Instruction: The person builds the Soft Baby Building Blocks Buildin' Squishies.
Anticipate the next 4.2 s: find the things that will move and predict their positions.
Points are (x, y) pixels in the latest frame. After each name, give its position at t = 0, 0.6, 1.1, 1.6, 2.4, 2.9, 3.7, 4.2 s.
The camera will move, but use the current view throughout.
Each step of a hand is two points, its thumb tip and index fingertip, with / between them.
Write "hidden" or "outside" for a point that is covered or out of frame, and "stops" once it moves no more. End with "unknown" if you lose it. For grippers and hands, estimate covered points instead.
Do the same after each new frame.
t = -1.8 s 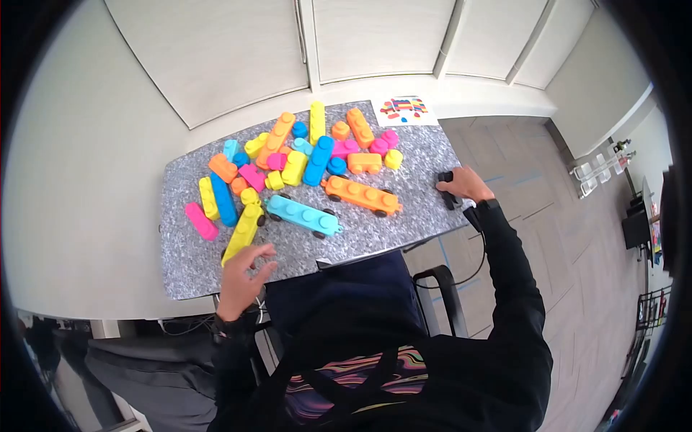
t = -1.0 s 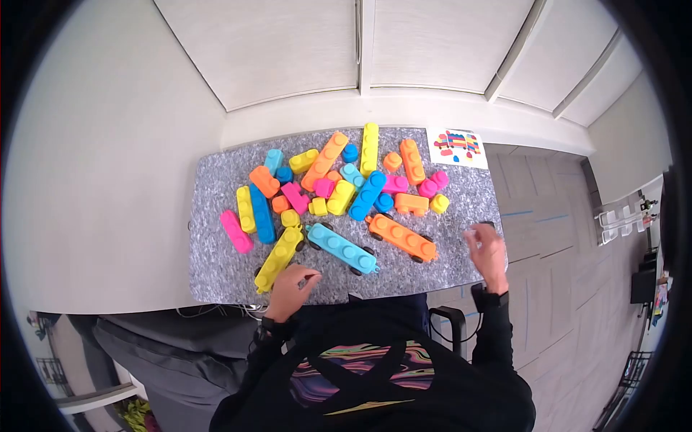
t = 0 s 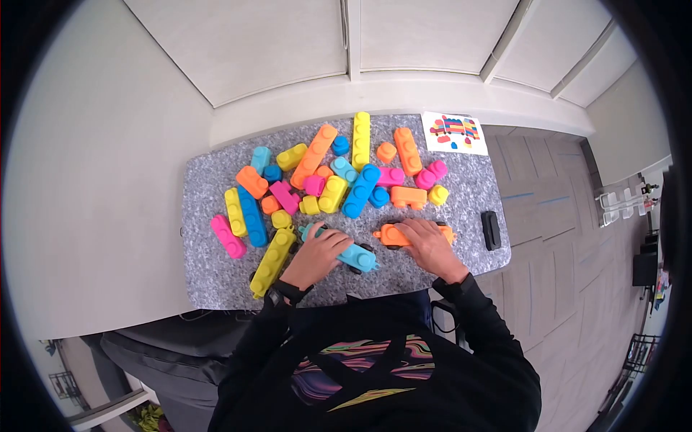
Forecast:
orange wheeled train base: (414, 234) (417, 242) (417, 243) (413, 244) (405, 245) stops
light blue wheeled train base: (342, 248) (338, 256) (338, 257) (338, 259) (332, 259) stops
yellow wheeled train base: (272, 262) (272, 262) (272, 262) (272, 262) (274, 257) (255, 269) stops
left hand: (339, 261)/(352, 240) (342, 268)/(341, 243) (343, 268)/(344, 242) (338, 269)/(333, 241) (279, 270)/(264, 249) (257, 281)/(253, 256) stops
right hand: (406, 247)/(398, 223) (411, 256)/(397, 235) (411, 256)/(397, 236) (407, 258)/(397, 232) (343, 270)/(332, 248) stops

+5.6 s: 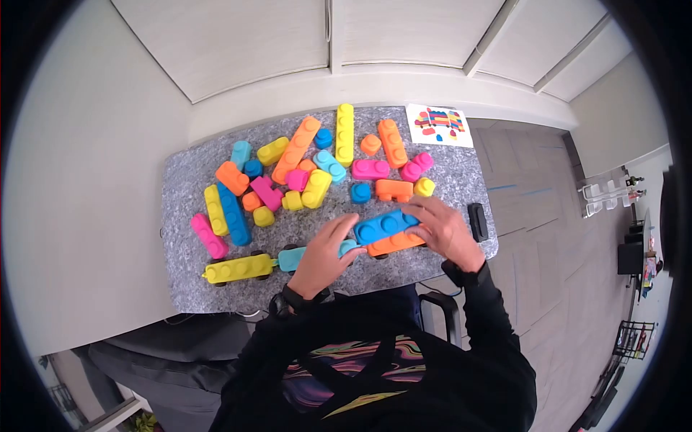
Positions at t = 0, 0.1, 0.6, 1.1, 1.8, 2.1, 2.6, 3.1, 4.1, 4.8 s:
orange wheeled train base: (396, 243) (396, 243) (409, 243) (404, 228) (411, 245) stops
blue three-stud block: (386, 226) (395, 233) (400, 238) (398, 240) (401, 239) (400, 240) (401, 239) (401, 239) (406, 244) (406, 244)
yellow single-stud block: (424, 188) (424, 188) (424, 188) (424, 188) (424, 187) (434, 200) (436, 230) (434, 231) stops
long orange four-stud block: (296, 149) (296, 149) (296, 149) (296, 149) (296, 149) (296, 149) (296, 149) (296, 149) (297, 146) (291, 176)
left hand: (361, 249)/(355, 213) (372, 253)/(370, 220) (377, 255)/(375, 228) (378, 257)/(375, 230) (379, 255)/(376, 230) (379, 256)/(377, 230) (380, 256)/(376, 230) (380, 255)/(377, 229) (280, 181)/(279, 167) (261, 206)/(258, 185)
right hand: (409, 231)/(407, 207) (416, 238)/(415, 216) (418, 245)/(419, 222) (416, 246)/(417, 226) (422, 196)/(425, 175) (436, 206)/(435, 187) (441, 240)/(435, 218) (438, 240)/(430, 219) (437, 242)/(431, 218) (412, 236)/(409, 210)

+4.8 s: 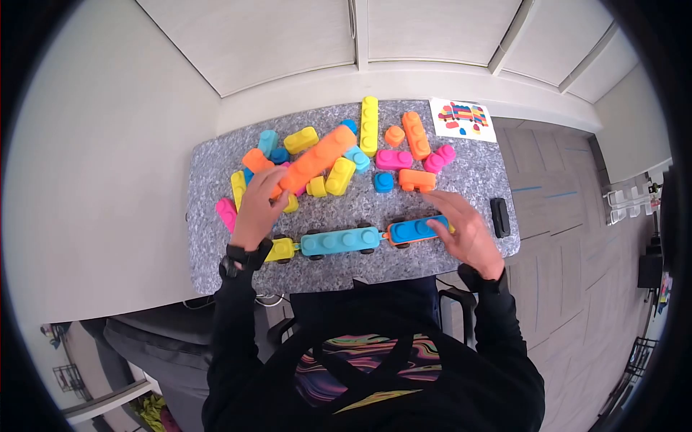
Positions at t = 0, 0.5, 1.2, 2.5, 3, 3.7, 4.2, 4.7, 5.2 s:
long orange four-stud block: (315, 161) (336, 239) (336, 240) (335, 241) (330, 239) (326, 240) (325, 240) (325, 241) (295, 247)
pink single-stud block: (318, 164) (318, 164) (318, 164) (303, 155) (220, 236) (229, 255) stops
pink three-stud block: (227, 214) (227, 214) (227, 214) (227, 214) (227, 214) (227, 214) (227, 214) (217, 217) (249, 247)
left hand: (285, 190)/(282, 169) (296, 252)/(304, 235) (305, 253)/(308, 233) (305, 161)/(305, 142) (226, 247)/(218, 222) (233, 265)/(229, 243) (245, 228)/(222, 221) (226, 227)/(211, 226) (242, 262)/(234, 236)
right hand: (431, 222)/(429, 196) (374, 247)/(365, 220) stops

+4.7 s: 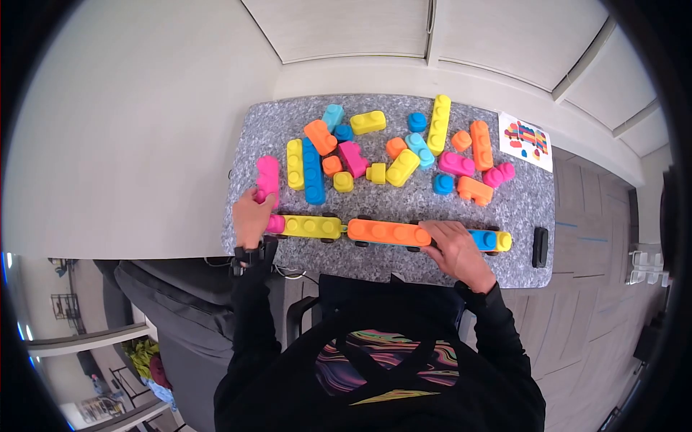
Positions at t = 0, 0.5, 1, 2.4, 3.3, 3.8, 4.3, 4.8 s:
long orange four-stud block: (389, 232) (374, 234) stops
pink three-stud block: (267, 181) (298, 222) (288, 224) (302, 226) stops
yellow three-stud block: (295, 164) (295, 164) (295, 164) (295, 164) (293, 166) (360, 201) (401, 230) (399, 229)
left hand: (273, 193)/(256, 188) (285, 233)/(284, 205) (283, 233)/(286, 207) (289, 237)/(292, 211) (296, 176)/(284, 177) (330, 212)/(326, 197) (374, 238)/(377, 218) (372, 245)/(373, 214)
right hand: (424, 249)/(423, 220) (352, 244)/(345, 205) (328, 234)/(323, 208) (338, 230)/(333, 203) (447, 204)/(450, 189) (429, 222)/(435, 190) (416, 247)/(417, 221) (414, 247)/(414, 222)

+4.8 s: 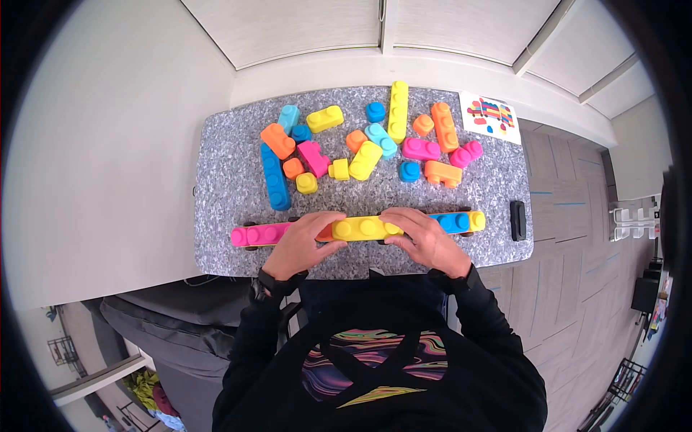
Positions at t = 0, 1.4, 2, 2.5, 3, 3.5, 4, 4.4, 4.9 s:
blue single-stud block: (410, 171) (408, 172) (322, 221) (317, 229) (317, 231) stops
orange two-stud block: (443, 174) (443, 174) (443, 174) (443, 174) (443, 174) (443, 174) (443, 176) (453, 174) (477, 222)
left hand: (344, 245)/(341, 213) (344, 244)/(340, 211) (322, 246)/(313, 205) (323, 245)/(314, 212) (323, 243)/(315, 215) (322, 243)/(318, 216) (322, 243)/(319, 216) (324, 245)/(319, 216) (355, 251)/(344, 197)
right hand: (387, 240)/(384, 216) (412, 177)/(411, 160) (330, 229)/(325, 209) (320, 237)/(319, 222) (323, 240)/(320, 225) (426, 171)/(424, 152) (449, 184)/(445, 161) (466, 173)/(463, 166) (489, 211)/(480, 210)

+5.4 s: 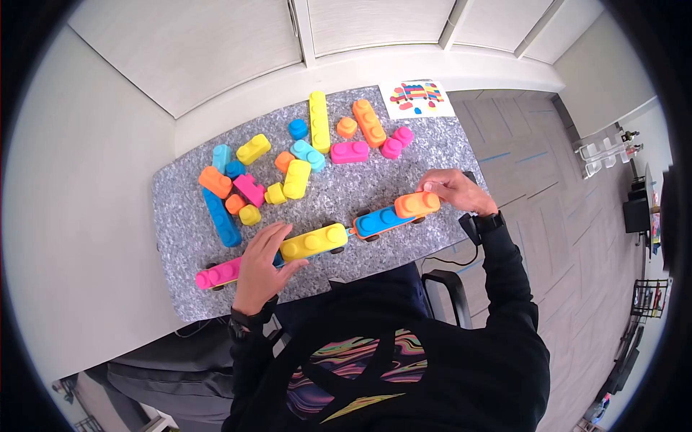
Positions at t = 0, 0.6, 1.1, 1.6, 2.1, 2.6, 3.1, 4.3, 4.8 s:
orange two-stud block: (215, 181) (215, 181) (215, 181) (217, 181) (226, 175) (374, 216) (382, 219) (391, 216) (391, 216)
left hand: (307, 263)/(290, 223) (243, 253)/(229, 222) (219, 201)/(207, 189) (214, 187)/(210, 160) (225, 186)/(211, 163) (372, 231)/(365, 206) (377, 236)/(368, 213) (389, 229)/(382, 202) (388, 229)/(382, 201)
right hand: (424, 184)/(421, 189) (428, 208)/(420, 189) (426, 212)/(418, 195) stops

